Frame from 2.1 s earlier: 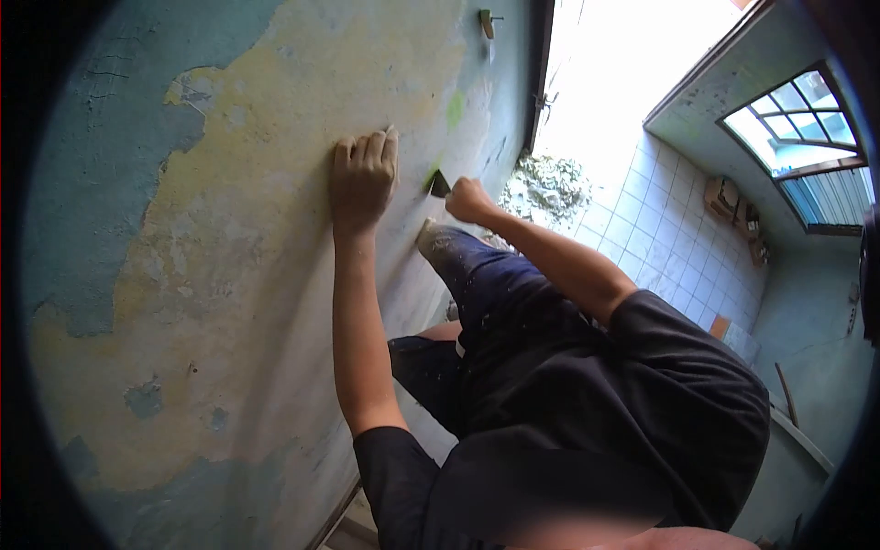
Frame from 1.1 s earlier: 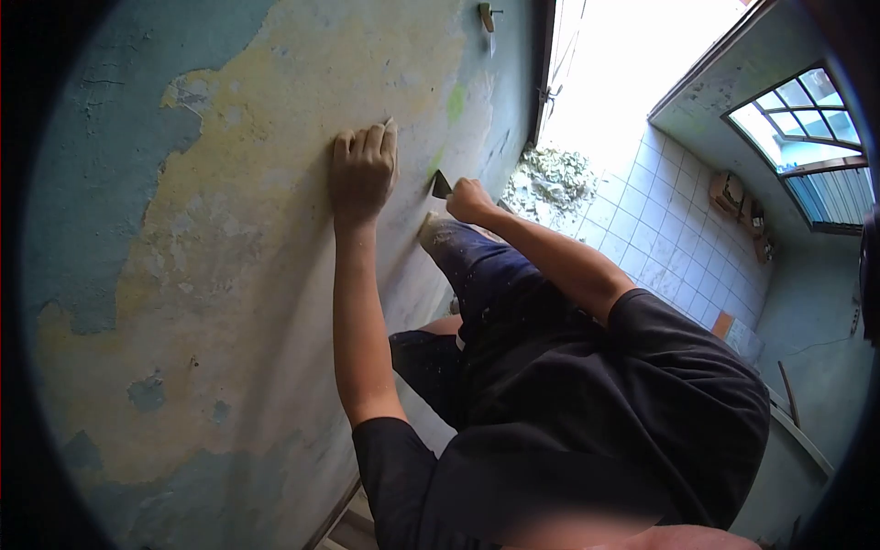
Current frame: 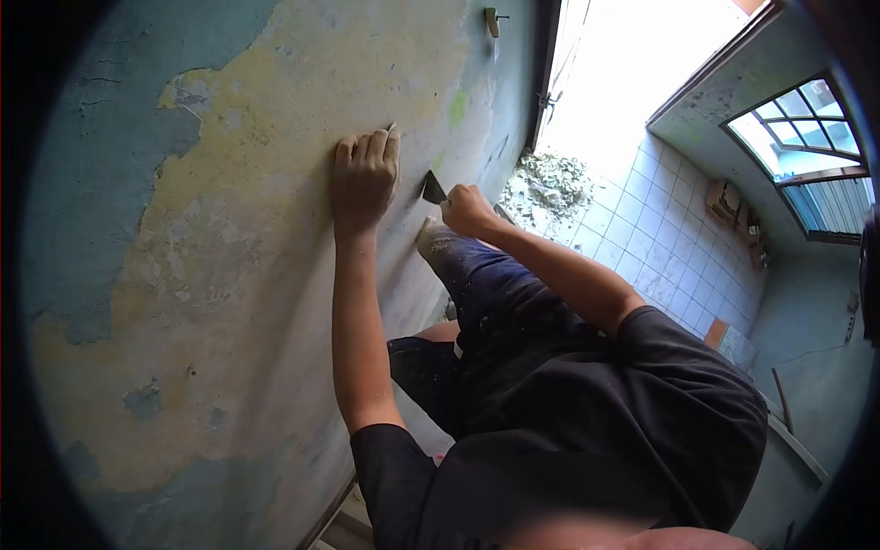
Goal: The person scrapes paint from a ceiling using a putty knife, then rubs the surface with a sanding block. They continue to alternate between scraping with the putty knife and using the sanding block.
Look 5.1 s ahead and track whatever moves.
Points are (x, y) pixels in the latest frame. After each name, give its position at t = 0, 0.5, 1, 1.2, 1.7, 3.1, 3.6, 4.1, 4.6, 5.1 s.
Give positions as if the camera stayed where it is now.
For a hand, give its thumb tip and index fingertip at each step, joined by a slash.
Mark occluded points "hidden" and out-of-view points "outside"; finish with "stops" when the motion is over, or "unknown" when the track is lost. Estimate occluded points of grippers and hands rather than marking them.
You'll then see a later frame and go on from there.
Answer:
metal putty knife: (435, 190) (440, 187) (440, 182) (436, 182) (440, 180) (447, 170) (445, 168) (446, 165) (468, 159) (459, 147)
dark flat sanding pad: (392, 129) (391, 129) (393, 130) (393, 130) (393, 129) (393, 130) (394, 128) (393, 129) (400, 139) (408, 165)
left hand: (391, 145)/(390, 132) (391, 145)/(391, 134) (391, 146)/(391, 132) (392, 146)/(392, 133) (392, 144)/(391, 133) (393, 147)/(391, 133) (395, 145)/(395, 132) (393, 145)/(393, 132) (403, 148)/(401, 140) (414, 171)/(409, 167)
right hand: (445, 201)/(457, 209) (449, 197)/(460, 207) (450, 197)/(461, 204) (446, 195)/(457, 202) (452, 196)/(462, 203) (451, 183)/(459, 186) (453, 178)/(465, 184) (456, 180)/(463, 183) (480, 175)/(484, 173) (469, 163)/(463, 158)

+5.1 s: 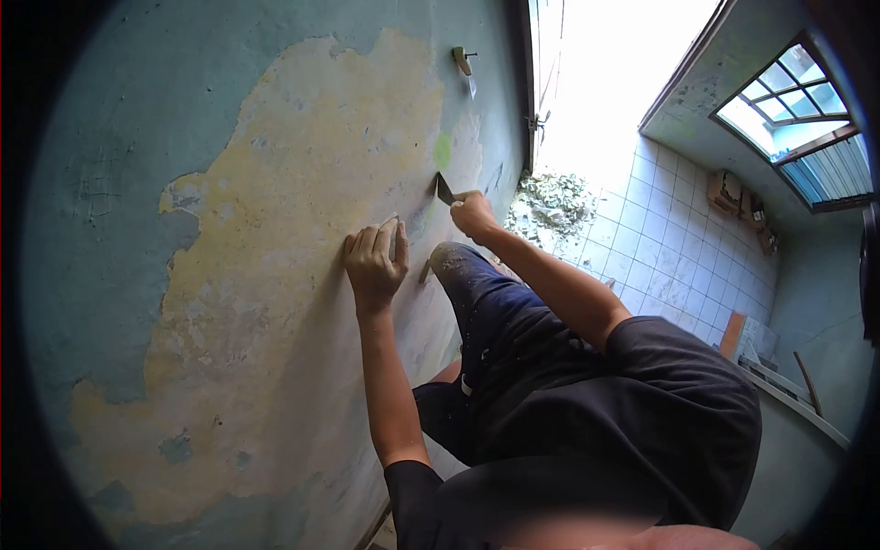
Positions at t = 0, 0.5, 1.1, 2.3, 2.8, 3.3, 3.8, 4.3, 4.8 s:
metal putty knife: (445, 191) (449, 185) (445, 170) (447, 192) (449, 184) (449, 170) (447, 172) (446, 174) (453, 169)
right hand: (456, 206)/(452, 201) (459, 198)/(454, 203) (458, 180)/(454, 191) (456, 203)/(453, 215) (460, 198)/(459, 211) (459, 183)/(460, 197) stops

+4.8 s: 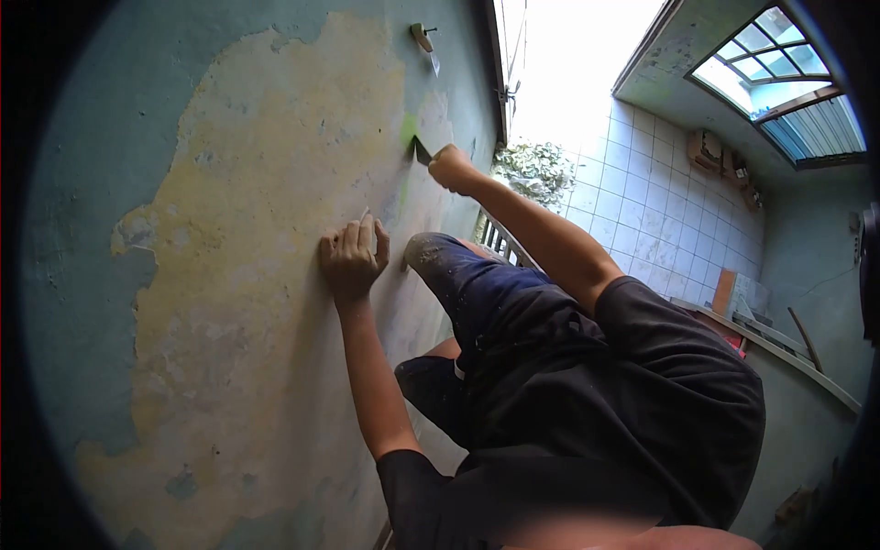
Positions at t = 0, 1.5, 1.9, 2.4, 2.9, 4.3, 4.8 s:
metal putty knife: (422, 153) (423, 123) (432, 190) (359, 304) (357, 380) (328, 403) (326, 395)
dark flat sanding pad: (366, 216) (367, 216) (384, 266) (408, 331) (397, 390) (375, 410) (376, 407)
left hand: (373, 220)/(367, 220) (375, 225)/(368, 223) (385, 233)/(378, 232) (372, 312)/(377, 309) (350, 379)/(368, 368) (341, 411)/(346, 392) (341, 407)/(351, 389)
right hand: (431, 166)/(434, 179) (433, 137)/(436, 151) (445, 206)/(452, 202) (415, 308)/(402, 295) (413, 394)/(384, 370) (390, 411)/(354, 385) (401, 414)/(354, 381)

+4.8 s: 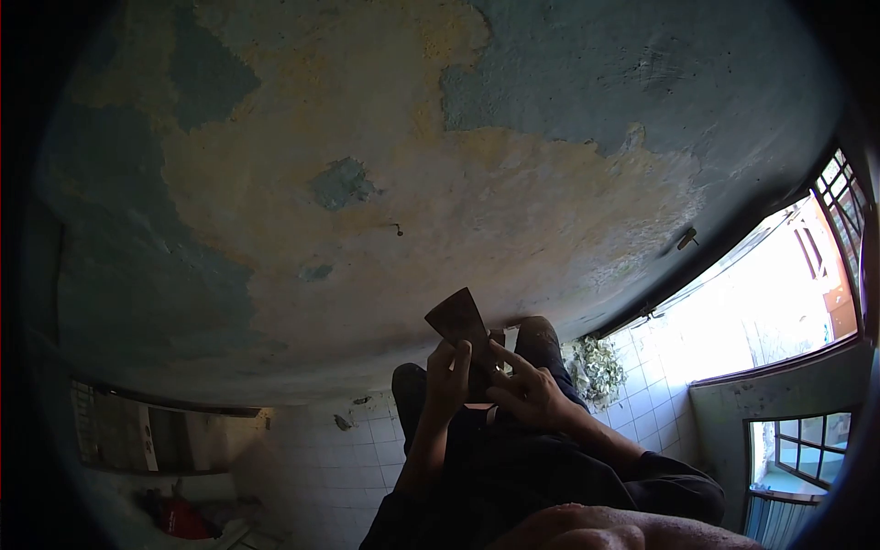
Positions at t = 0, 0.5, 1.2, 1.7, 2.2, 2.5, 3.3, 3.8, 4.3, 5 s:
metal putty knife: (463, 323) (468, 307) (510, 224) (491, 205) (540, 205) (546, 220) (547, 224) (545, 221) (566, 220) (578, 218)
dark flat sanding pad: (481, 371) (487, 368) (490, 335) (486, 377) (406, 333) (347, 58) outside (374, 6) (399, 40) (447, 156)
left hand: (465, 342)/(476, 342) (470, 323)/(484, 323) (478, 293)/(484, 277) (472, 340)/(478, 333) (421, 320)/(402, 312) (390, 75)/(421, 4) (468, 42)/outside (482, 50)/outside (490, 78)/(469, 10) (488, 184)/(487, 139)
right hand: (495, 394)/(497, 342) (503, 381)/(506, 327) (518, 326)/(518, 303) (478, 295)/(477, 282) (541, 275)/(519, 272) (549, 286)/(525, 288) (548, 284)/(528, 285) (547, 282)/(526, 285) (564, 282)/(543, 282) (575, 281)/(551, 284)

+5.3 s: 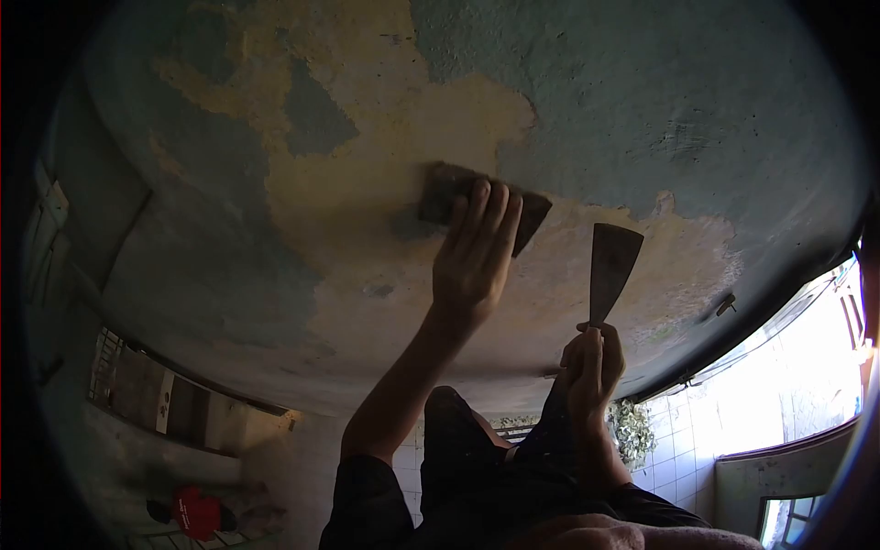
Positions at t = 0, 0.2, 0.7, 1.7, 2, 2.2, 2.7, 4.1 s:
metal putty knife: (610, 275) (604, 275) (589, 275) (619, 273) (586, 263) (590, 263) (609, 267) (605, 273)
dark flat sanding pad: (484, 205) (355, 94) (365, 82) (383, 148) (392, 63) (425, 166) (392, 179) (463, 150)
left hand: (498, 228)/(511, 191) (417, 136)/(400, 91) (402, 112)/(396, 63) (415, 174)/(416, 129) (428, 106)/(427, 52) (442, 189)/(448, 141) (427, 176)/(412, 147) (486, 186)/(496, 147)
right hand: (598, 329)/(580, 328) (594, 329)/(576, 328) (579, 333)/(560, 332) (603, 332)/(583, 328) (583, 321)/(562, 320) (590, 320)/(568, 318) (607, 324)/(585, 321) (602, 330)/(580, 326)

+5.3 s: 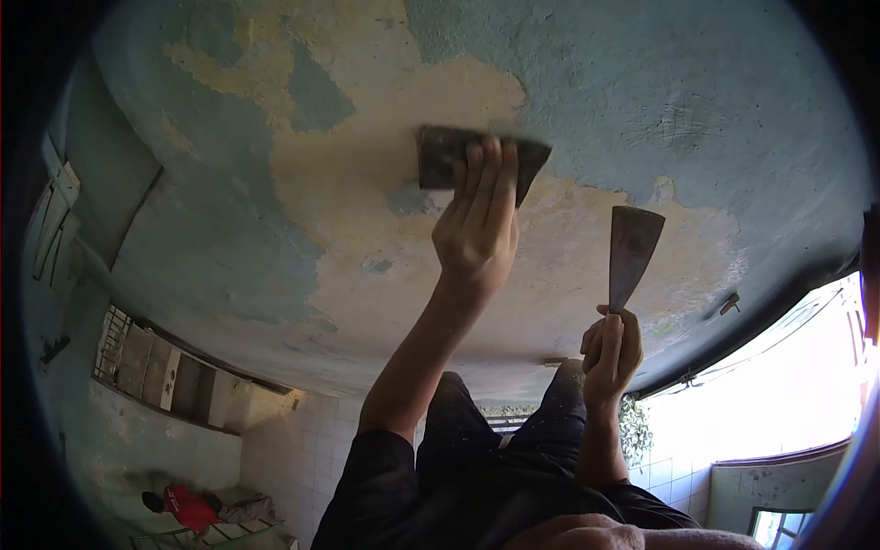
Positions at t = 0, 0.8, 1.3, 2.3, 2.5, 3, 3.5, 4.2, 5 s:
metal putty knife: (630, 258) (634, 258) (633, 258) (510, 286) (506, 287) (498, 303) (506, 300) (481, 249) (483, 240)
dark flat sanding pad: (483, 162) (482, 165) (485, 124) (486, 346) (481, 343) (479, 382) (484, 412) (476, 371) (478, 356)
left hand: (496, 169)/(507, 132) (498, 188)/(503, 151) (512, 162)/(509, 120) (466, 331)/(472, 334) (471, 338)/(475, 336) (466, 359)/(474, 352) (488, 380)/(493, 378) (456, 328)/(455, 354) (456, 313)/(467, 312)
right hand: (619, 314)/(597, 310) (620, 318)/(601, 310) (617, 326)/(597, 314) (520, 341)/(522, 320) (511, 341)/(511, 329) (492, 344)/(492, 347) (490, 339)/(496, 340) (501, 220)/(486, 221) (503, 202)/(488, 206)

